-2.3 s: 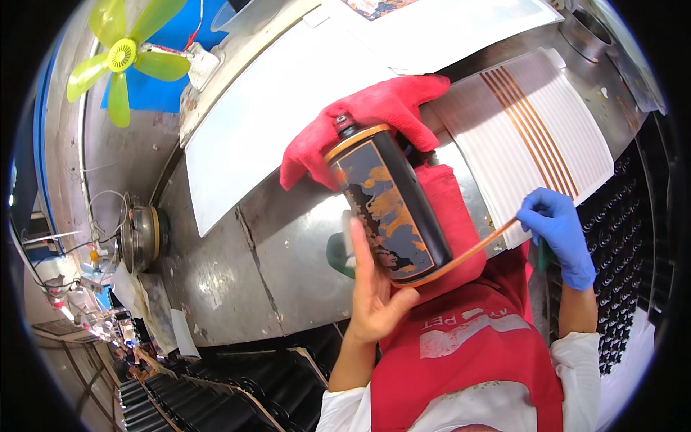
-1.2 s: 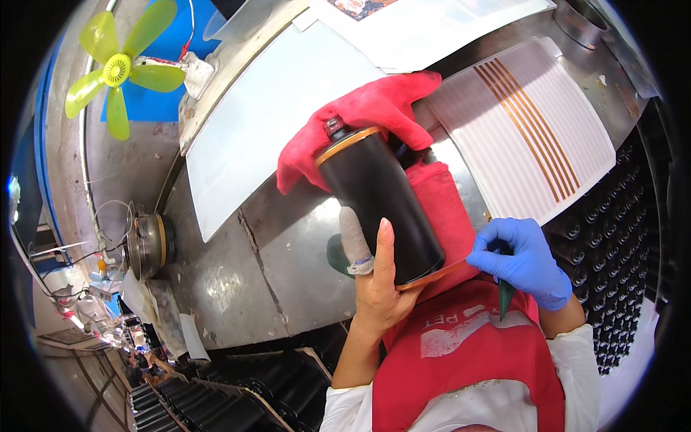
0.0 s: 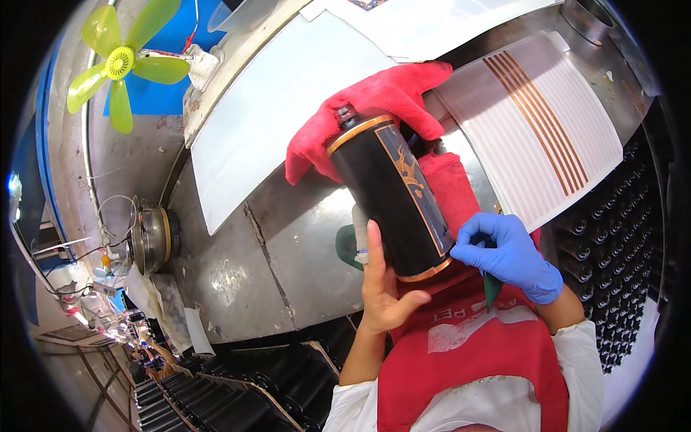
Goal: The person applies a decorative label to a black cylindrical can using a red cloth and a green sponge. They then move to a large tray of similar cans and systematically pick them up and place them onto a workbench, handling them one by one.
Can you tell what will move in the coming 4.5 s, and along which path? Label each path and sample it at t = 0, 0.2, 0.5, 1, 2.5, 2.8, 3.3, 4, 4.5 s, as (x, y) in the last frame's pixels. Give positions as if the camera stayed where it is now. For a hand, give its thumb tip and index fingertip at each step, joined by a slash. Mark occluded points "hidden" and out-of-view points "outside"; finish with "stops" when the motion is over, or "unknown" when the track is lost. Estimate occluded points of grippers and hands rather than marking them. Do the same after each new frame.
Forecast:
dark green scraper: (491, 283) (490, 282) (488, 281) (487, 281) (487, 277) (488, 278) (457, 284) (474, 257) (473, 262)
left hand: (425, 284)/(368, 221) (424, 270)/(365, 209) (434, 264)/(363, 199) (437, 265)/(362, 196) (428, 273)/(361, 200) (447, 261)/(362, 199) (436, 262)/(362, 200) (421, 262)/(357, 216) (425, 264)/(358, 216)
right hand: (455, 251)/(460, 250) (452, 245)/(457, 245) (449, 243)/(456, 245) (449, 243)/(456, 244) (449, 242)/(458, 243) (451, 234)/(458, 241) (457, 286)/(459, 259) (472, 247)/(474, 222) (468, 257)/(471, 230)

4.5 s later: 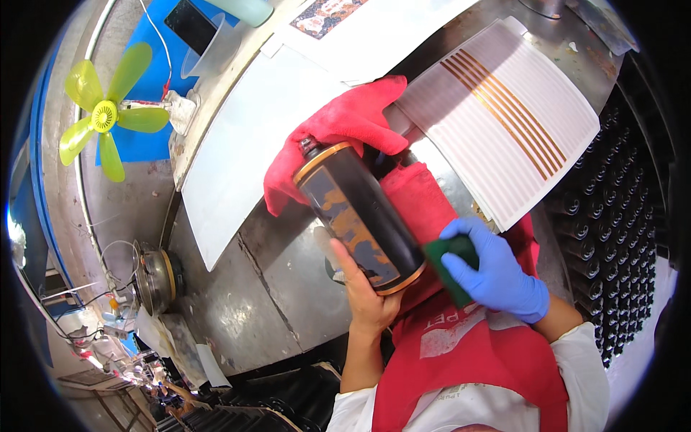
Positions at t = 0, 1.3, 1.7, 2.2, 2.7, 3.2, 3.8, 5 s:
black bottle with decorative label: (360, 218) (360, 216) (363, 213) (367, 216) (457, 254) (587, 191) (549, 181) hidden
dark green scraper: (452, 265) (448, 264) (449, 266) (379, 134) (556, 227) (599, 217) (547, 197) (408, 239)
left hand: (410, 274)/(337, 238) (401, 274)/(327, 247) (403, 278)/(332, 239) (417, 270)/(333, 234) (420, 269)/(374, 241) (379, 244)/(345, 212) (393, 239)/(367, 206) (357, 297)/(349, 294)
right hand: (447, 261)/(446, 235) (444, 260)/(441, 232) (448, 261)/(447, 234) (318, 127)/(313, 125) (493, 214)/(493, 178) (598, 188)/(601, 194) (554, 177)/(554, 183) (476, 223)/(473, 196)

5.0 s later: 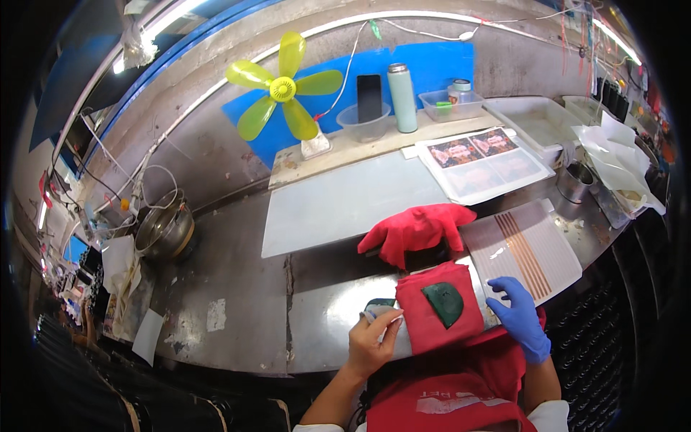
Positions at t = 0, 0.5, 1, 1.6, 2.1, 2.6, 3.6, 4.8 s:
mint green thermos: (402, 98) (402, 98) (399, 97) (425, 89) (556, 48) hidden hidden hidden
left hand: (400, 320)/(400, 313) (431, 188)/(421, 158) (415, 99)/(375, 91) (444, 96)/(418, 86) (577, 56)/(527, 18) unknown
right hand: (489, 303)/(492, 285) (562, 307)/(563, 295) (541, 232)/(536, 228) (564, 227)/(558, 231) (598, 211)/(590, 215) (636, 213)/(628, 214) (649, 224)/(641, 223) (651, 240)/(644, 240)

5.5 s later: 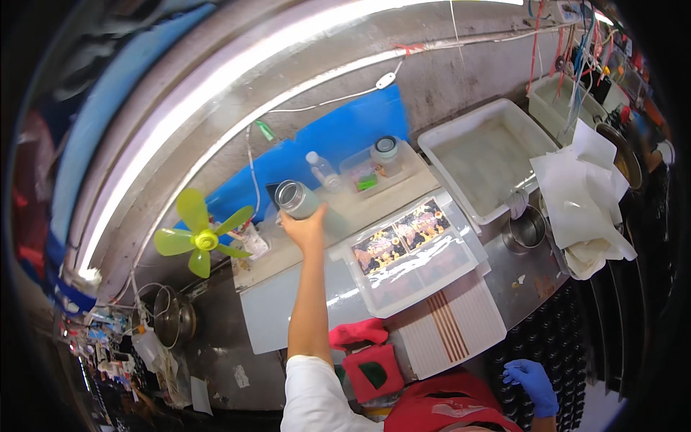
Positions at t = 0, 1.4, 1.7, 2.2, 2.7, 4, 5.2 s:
mint green thermos: (301, 204) hidden hidden hidden hidden hidden (323, 199)
left hand: (324, 204)/(294, 199) (431, 272)/(423, 267) (582, 397)/(585, 392) unknown
right hand: (511, 369)/(507, 369) outside unknown

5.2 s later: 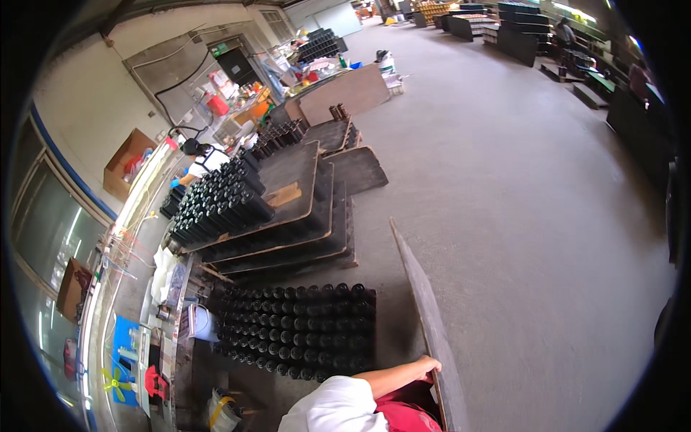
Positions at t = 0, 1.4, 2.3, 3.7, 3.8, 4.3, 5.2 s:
large black board: (434, 335) (456, 320) (335, 358) (301, 331) (300, 331) (306, 329) (313, 327)
left hand: (440, 371)/(439, 370) (391, 319)/(388, 314) (267, 407)/(279, 402) (245, 366)/(253, 369) (245, 367)/(254, 370) (270, 387)/(272, 394) (262, 365)/(265, 372)
right hand: (483, 424)/(487, 426) (591, 376)/(585, 381) (513, 353)/(514, 355) (369, 332)/(374, 333) (368, 332)/(373, 333) (374, 389)/(378, 388) (341, 383)/(344, 384)

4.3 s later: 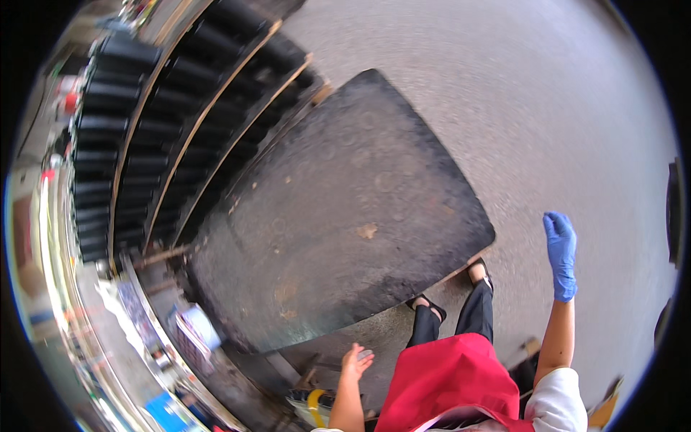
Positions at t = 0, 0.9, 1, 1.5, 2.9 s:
large black board: (329, 221) (338, 211) (338, 212) (339, 230) (269, 284)
left hand: (354, 344)/(361, 348) (315, 321)/(329, 328) (316, 321)/(327, 328) (330, 328)/(337, 330) (281, 334)/(291, 337)
right hand: (546, 221)/(548, 218) (462, 256)/(460, 256) (462, 256)/(460, 257) (476, 263)/(473, 259) (280, 361)/(284, 357)

